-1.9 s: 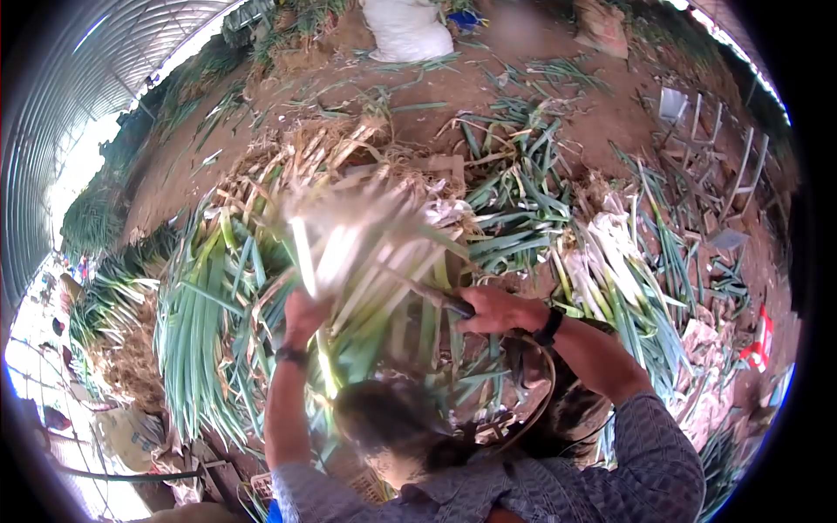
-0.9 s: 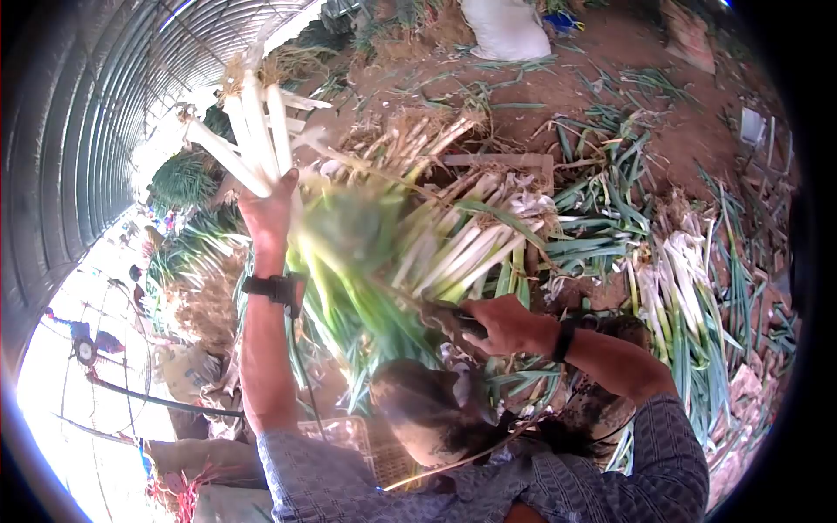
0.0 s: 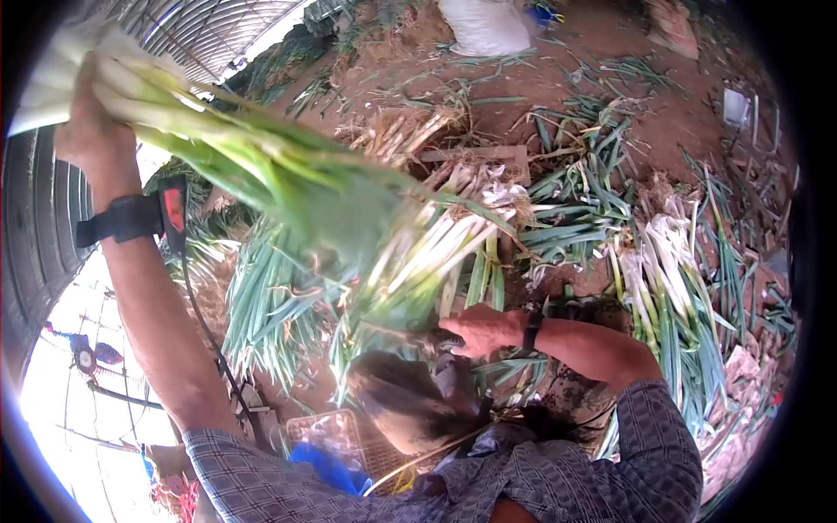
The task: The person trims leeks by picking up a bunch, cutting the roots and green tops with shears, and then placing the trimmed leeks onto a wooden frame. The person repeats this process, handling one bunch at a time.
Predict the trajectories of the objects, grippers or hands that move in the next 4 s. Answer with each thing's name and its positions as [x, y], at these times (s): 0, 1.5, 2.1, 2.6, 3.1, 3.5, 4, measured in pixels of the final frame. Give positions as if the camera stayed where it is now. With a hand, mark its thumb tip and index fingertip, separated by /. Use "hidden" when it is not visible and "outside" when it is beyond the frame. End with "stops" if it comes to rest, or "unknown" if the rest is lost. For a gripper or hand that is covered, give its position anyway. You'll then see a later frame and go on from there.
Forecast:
black-handled metal wand tool: [421, 339] [467, 277] [510, 238] [512, 234] [506, 248] [508, 256] [519, 245]
bunch of peeled leeks: [196, 128] [642, 264] stops
bunch of long leeks: [418, 261] [421, 243] [435, 235] [443, 235] [433, 234] [439, 230] [443, 225]
left hand: [93, 59]/[87, 68] [433, 262]/[422, 241] [463, 256]/[444, 229] [465, 255]/[447, 223] [439, 229]/[435, 205] [469, 241]/[447, 214] [450, 242]/[435, 211]
right hand: [458, 351]/[449, 326] [480, 304]/[494, 297] [521, 258]/[532, 250] [519, 264]/[528, 255] [517, 274]/[523, 262] [528, 281]/[533, 269] [534, 274]/[540, 265]

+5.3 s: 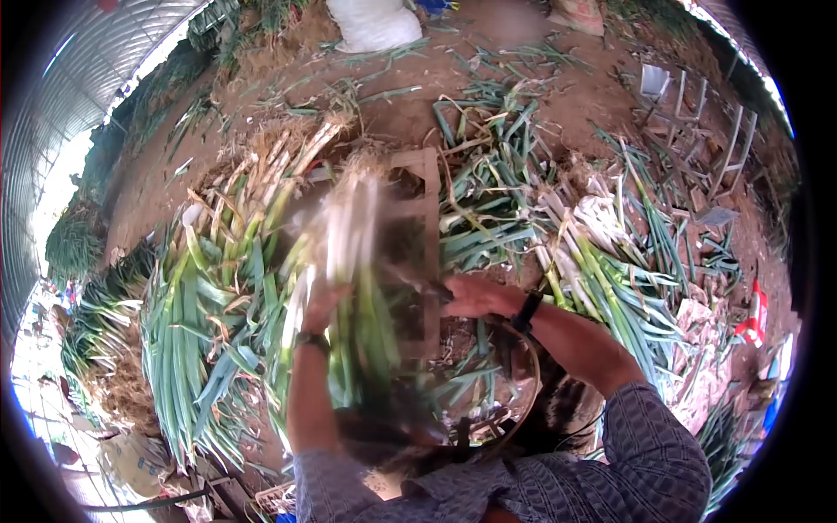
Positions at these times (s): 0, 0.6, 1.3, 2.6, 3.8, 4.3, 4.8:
black-handled metal wand tool: [422, 286] [437, 232] [439, 244] [499, 280] [381, 326] [375, 314] [399, 271]
bunch of long leeks: [348, 281] [359, 279] [348, 272] [586, 199] [575, 258] stops
bunch of leeks with roots: hidden hidden hidden hidden [299, 304] [307, 293] [313, 276]
left hand: [343, 290]/[334, 273] [362, 281]/[348, 255] [347, 278]/[346, 260] [527, 258]/[529, 247] [272, 296]/[276, 300] [298, 280]/[305, 271] [309, 263]/[308, 266]
right hand: [445, 313]/[457, 304] [448, 276]/[445, 256] [444, 288]/[445, 272] [491, 395]/[485, 367] [402, 348]/[396, 328] [405, 349]/[403, 322] [410, 305]/[400, 276]

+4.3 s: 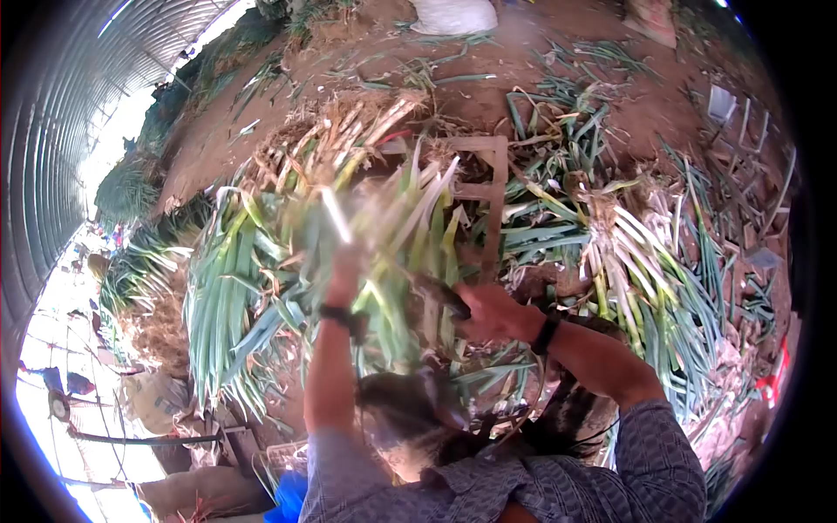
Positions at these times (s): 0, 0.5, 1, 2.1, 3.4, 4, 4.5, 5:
black-handled metal wand tool: [430, 288] [460, 250] [466, 265] [452, 270] [496, 226] [488, 239] [482, 243] [486, 252]
bunch of leeks with roots: [366, 259] [373, 245] [384, 248] [374, 250] [379, 255] [387, 249] [392, 254] [400, 252]
left hand: [360, 245]/[367, 238] [372, 230]/[371, 233] [410, 251]/[396, 241] [378, 231]/[368, 225] [390, 236]/[381, 234] [404, 224]/[389, 210] [410, 232]/[396, 214] [420, 236]/[404, 220]
right hand: [453, 326]/[456, 299] [466, 284]/[460, 255] [479, 293]/[487, 281] [467, 290]/[461, 269] [498, 262]/[504, 258] [493, 270]/[495, 260] [497, 274]/[495, 265] [501, 279]/[506, 268]

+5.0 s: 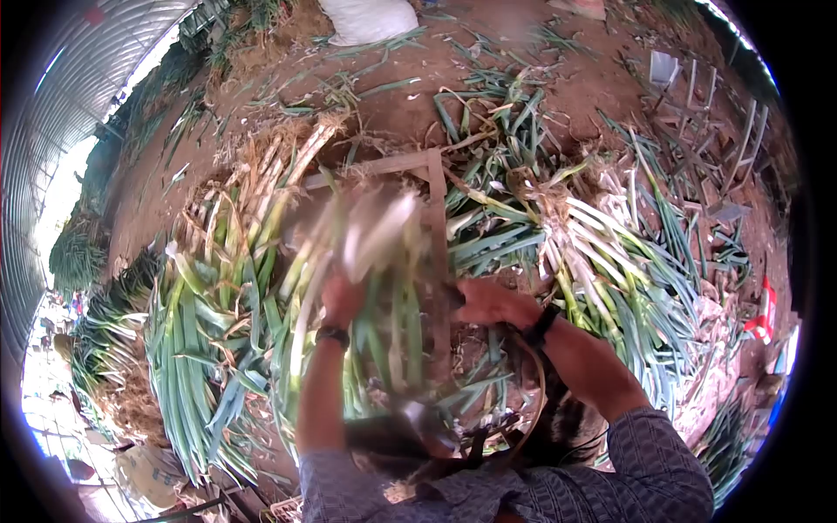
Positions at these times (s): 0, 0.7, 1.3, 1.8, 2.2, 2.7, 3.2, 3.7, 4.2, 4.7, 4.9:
black-handled metal wand tool: [435, 288] [385, 366] [357, 368] [354, 345] [370, 360] [381, 443] [395, 376] [407, 317] [403, 315] [427, 331] [439, 315]
bunch of leeks with roots: [348, 288] [228, 357] [224, 336] [243, 321] [230, 302] outside [608, 249] stops
handful of loose leek leaves: hidden hidden hidden hidden hidden hidden [351, 303] [351, 303] [337, 300] [251, 250] [235, 187]
left hand: [361, 281]/[341, 266] [211, 328]/[201, 298] [165, 297]/[180, 279] [199, 281]/[218, 262] [186, 250]/[176, 230] unknown
right hand: [457, 315]/[461, 300] [426, 393]/[410, 367] [408, 382]/[391, 359] [402, 368]/[394, 349] [417, 382]/[394, 364] [437, 438]/[418, 426] [437, 352]/[433, 342] [408, 353]/[416, 363] [412, 360]/[416, 360] [437, 387]/[425, 371] [438, 374]/[425, 343]

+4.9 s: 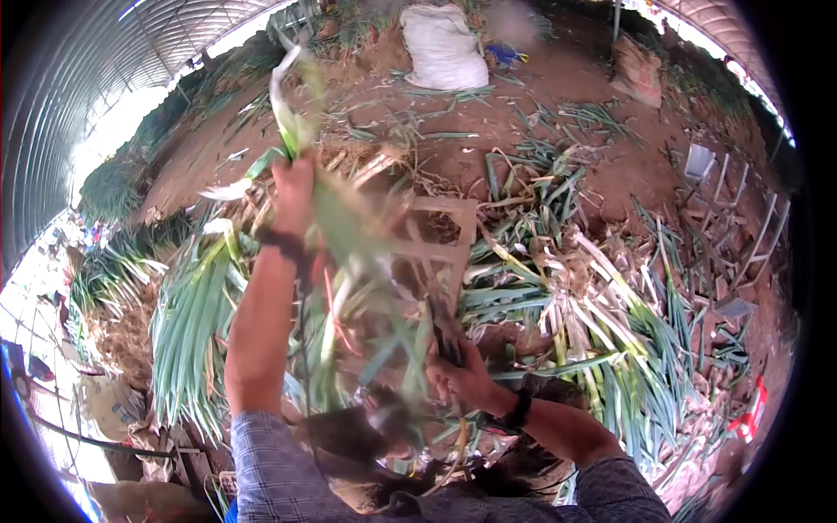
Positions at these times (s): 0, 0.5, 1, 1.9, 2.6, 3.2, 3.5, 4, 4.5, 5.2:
black-handled metal wand tool: [441, 318] [445, 322] [423, 319] [431, 265] [393, 317] [390, 323] [390, 319] [388, 316] [378, 333] [391, 300]
handful of loose leek leaves: [311, 177] [335, 84] hidden hidden hidden hidden hidden hidden hidden hidden
single leek with peeling skin: hidden hidden [365, 308] [382, 282] [380, 293] stops
single white-stemmed leek: hidden hidden hidden hidden hidden hidden hidden [325, 286] [317, 310] [341, 327]
left hand: [308, 149]/[304, 152] [403, 136]/[383, 110] [365, 329]/[357, 320] [392, 304]/[388, 297] [330, 288]/[328, 280] [324, 286]/[319, 275] [274, 236]/[276, 228] [338, 298]/[331, 293] [324, 325]/[334, 320] [339, 355]/[341, 351]
right hand: [427, 364]/[424, 340] [437, 359]/[433, 334] [423, 348]/[433, 352] [420, 296]/[427, 291] [406, 343]/[414, 332] [403, 347]/[410, 336] [398, 344]/[405, 335] [399, 342]/[406, 328] [398, 357]/[402, 345] [398, 329]/[405, 307]

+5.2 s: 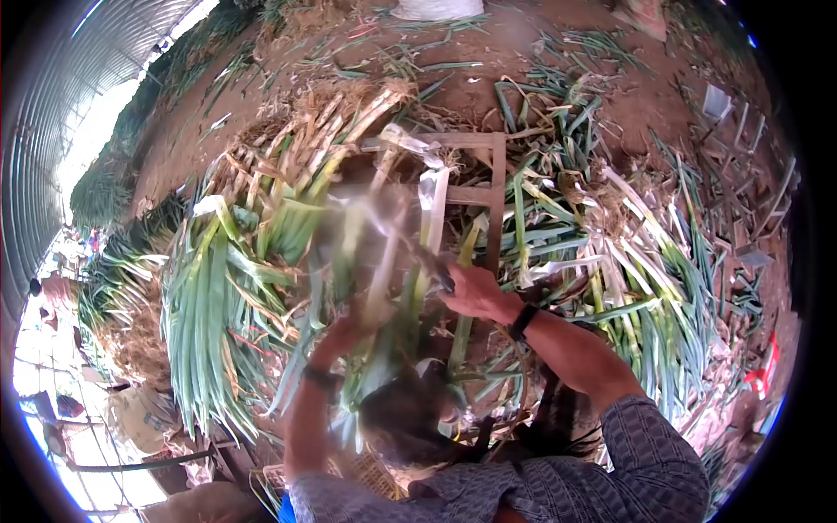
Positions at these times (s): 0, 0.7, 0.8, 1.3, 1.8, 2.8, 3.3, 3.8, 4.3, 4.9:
black-handled metal wand tool: [429, 261] [447, 268] [453, 265] [428, 313] [418, 341] [445, 272] [427, 289] [423, 301] [420, 295] [419, 328]
single white-stemmed leek: [374, 303] [374, 304] [377, 303] [355, 301] [358, 288] stops
single yellowish leek: [348, 248] [348, 248] [348, 248] [348, 248] [342, 265] [339, 249] [372, 253] [333, 275] [350, 257] [337, 282]
left hand: [373, 331]/[373, 323] [375, 324]/[373, 320] [375, 324]/[374, 321] [360, 301]/[366, 293] [349, 267]/[350, 263] [329, 246]/[324, 236] [368, 276]/[359, 262] [328, 277]/[321, 263] [354, 262]/[357, 259] [338, 293]/[336, 280]
right hand: [441, 295]/[446, 267] [460, 298]/[472, 281] [458, 292]/[470, 276] [450, 338]/[441, 317] [453, 356]/[449, 332] [458, 303]/[462, 285] [452, 318]/[454, 300] [450, 331]/[452, 313] [444, 321]/[450, 305] [444, 350]/[440, 326]

